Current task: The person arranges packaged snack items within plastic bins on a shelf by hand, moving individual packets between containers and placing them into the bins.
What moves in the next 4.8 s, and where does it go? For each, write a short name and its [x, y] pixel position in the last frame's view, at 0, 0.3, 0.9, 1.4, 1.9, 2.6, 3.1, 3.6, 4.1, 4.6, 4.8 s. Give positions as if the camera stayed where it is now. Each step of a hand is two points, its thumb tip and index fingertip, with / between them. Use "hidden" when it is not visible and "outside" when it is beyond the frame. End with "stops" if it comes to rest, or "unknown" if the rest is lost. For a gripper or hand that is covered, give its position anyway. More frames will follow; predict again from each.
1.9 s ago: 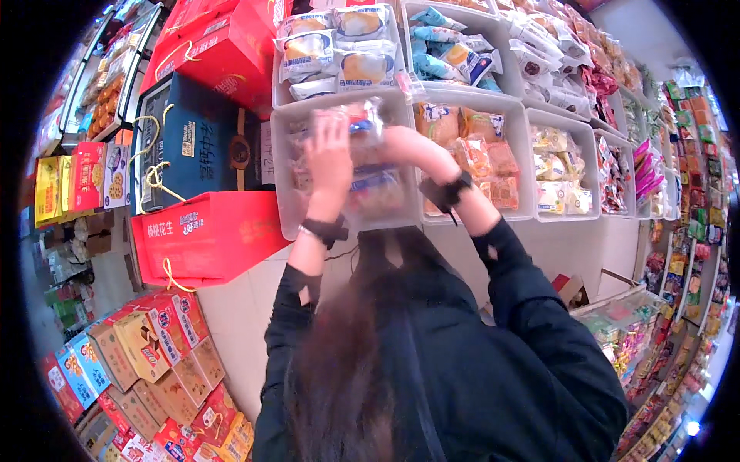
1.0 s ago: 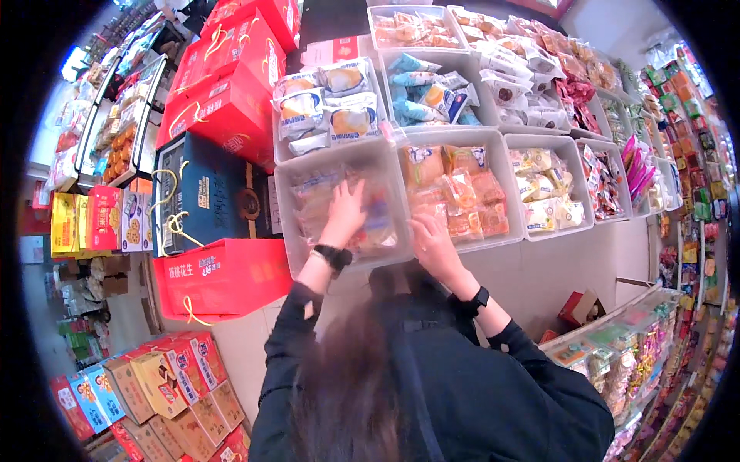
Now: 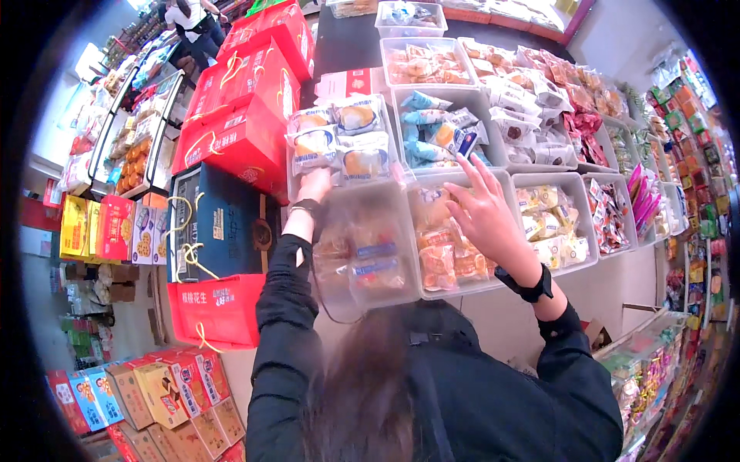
white and blue bread packet: [364, 159] [364, 159] [364, 143] [415, 102] [411, 92] [351, 172] [361, 158] stops
white and blue bread packet: [322, 181] [324, 182] [328, 182] [377, 163] [369, 148] [356, 140] stops
left hand: [325, 180]/[325, 174] [326, 176]/[329, 175] [317, 165]/[318, 162] [365, 175]/[366, 156] [355, 171]/[361, 146] [307, 182]/[298, 146] [351, 169]/[349, 152] [359, 181]/[357, 171] [385, 277]/[382, 284] [433, 285]/[421, 270] [438, 283]/[424, 268]
right hand: [451, 206]/[448, 191] [384, 186]/[381, 166] [372, 146]/[384, 136] [420, 113]/[435, 98] [415, 104]/[430, 91] [374, 185]/[355, 153] [405, 185]/[399, 175] [515, 270]/[514, 256] [547, 274]/[544, 258] [549, 266]/[550, 251] [550, 265]/[551, 250]

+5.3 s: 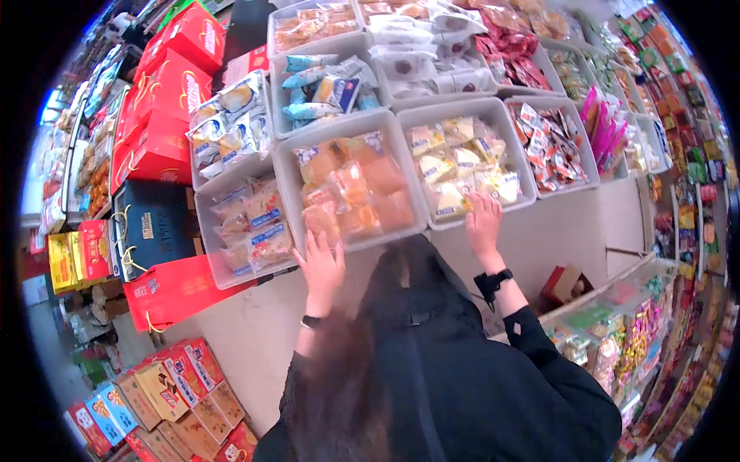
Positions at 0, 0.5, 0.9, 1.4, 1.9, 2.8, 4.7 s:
bunch of light blue snack packets: hidden hidden hidden hidden [302, 97] [328, 87] [413, 101]
left hand: [336, 247]/[320, 233] [305, 126]/[292, 111] [317, 120]/[314, 117] [323, 121]/[320, 116] [327, 128]/[319, 117] [302, 111]/[286, 116] [342, 95]/[336, 80]
right hand: [471, 215]/[469, 194] [471, 217]/[468, 193] [457, 158]/[452, 137] [311, 76]/[313, 55] [316, 88]/[305, 74] [347, 86]/[343, 70] [400, 118]/[408, 97]

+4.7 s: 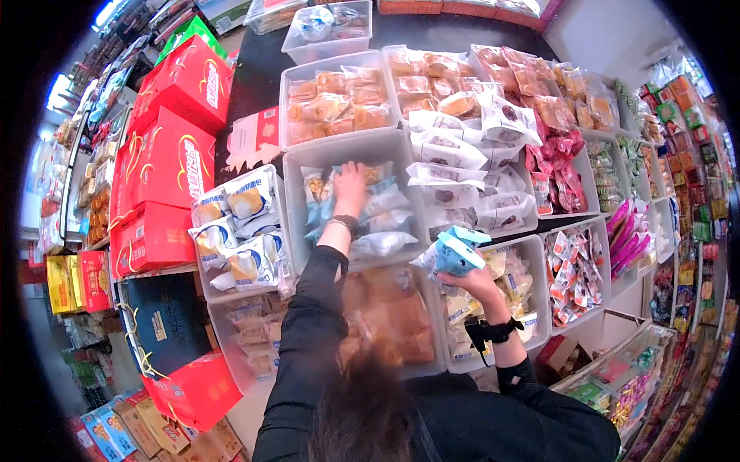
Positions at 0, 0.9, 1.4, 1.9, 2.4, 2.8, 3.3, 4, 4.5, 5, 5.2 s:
bunch of light blue snack packets: [453, 252] [463, 237] [469, 235] [470, 238] [461, 239] [462, 237] [476, 237] [478, 235] [463, 236] stops
left hand: [366, 192]/[360, 172] [383, 214]/[386, 189] [373, 200]/[362, 202] [370, 187]/[362, 175] [371, 194]/[370, 191] [389, 199]/[398, 177] [366, 211]/[378, 192] [355, 187]/[376, 167] [390, 210]/[399, 209] [376, 217]/[371, 208] [359, 217]/[353, 212]
right hand: [439, 276]/[448, 240] [446, 264]/[457, 225] [449, 262]/[459, 224] [449, 264]/[462, 230] [443, 266]/[454, 229] [443, 265]/[454, 227] [451, 266]/[463, 230] [454, 261]/[468, 225] [441, 263]/[453, 226] stops

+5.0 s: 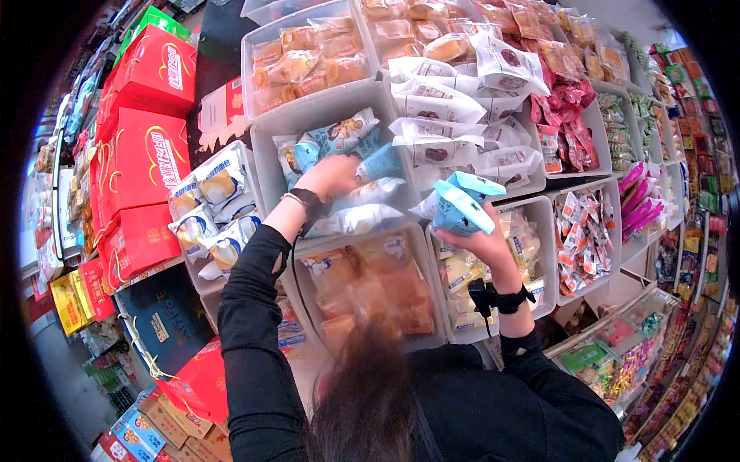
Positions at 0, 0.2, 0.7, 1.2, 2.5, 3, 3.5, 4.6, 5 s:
bread packet with dark blue band: hidden [370, 203] [370, 203] [370, 203] [370, 203] [261, 239] [192, 266] [213, 268] [213, 268]
bunch of light blue snack packets: [462, 203] [459, 205] [481, 195] [489, 194] [472, 217] [492, 225] [470, 243] [385, 156] [399, 145]
light blue snack packet: hidden hidden [317, 227] [317, 227] [317, 227] [317, 227] [317, 227] [328, 202] [302, 211]
left hand: [361, 180]/[355, 171] [343, 182]/[337, 177] [325, 181]/[321, 174] [326, 204]/[320, 194] [299, 174]/[295, 171] [381, 179]/[377, 180] [185, 264]/[179, 262] [329, 189]/[325, 182] [364, 210]/[354, 186]
right hand: [439, 235]/[452, 190] [438, 235]/[451, 191] [457, 226]/[474, 176] [460, 227]/[475, 178] [447, 244]/[459, 190] [465, 248]/[478, 212] [455, 262]/[464, 220] [384, 169]/[375, 137] [394, 170]/[388, 127]

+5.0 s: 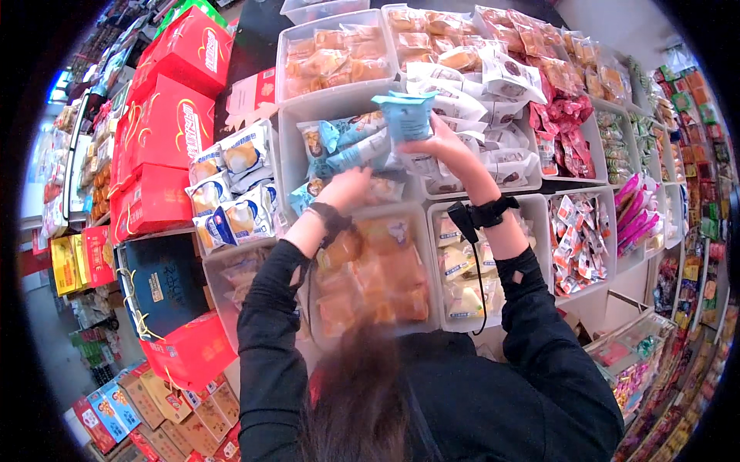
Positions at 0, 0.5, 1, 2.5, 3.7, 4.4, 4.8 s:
bunch of light blue snack packets: [406, 120] [361, 194] [368, 190] stops
light blue snack packet: [361, 125] [361, 125] [361, 125] [361, 125] [346, 128] [352, 110] [350, 114]
light blue snack packet: [312, 192] [303, 197] [291, 187] [313, 178] [313, 178] [315, 183] [316, 185]
left hand: [370, 198]/[362, 176] [287, 173]/[287, 156] [349, 202]/[352, 197] [306, 133]/[300, 119] [307, 153]/[286, 125] [330, 128]/[323, 111] [317, 200]/[305, 186]
right hand: [400, 148]/[398, 114] [366, 205]/[363, 188] [359, 165]/[361, 156] [369, 157]/[375, 141] [331, 124]/[337, 119] [376, 108]/[375, 103] [366, 122]/[366, 121]

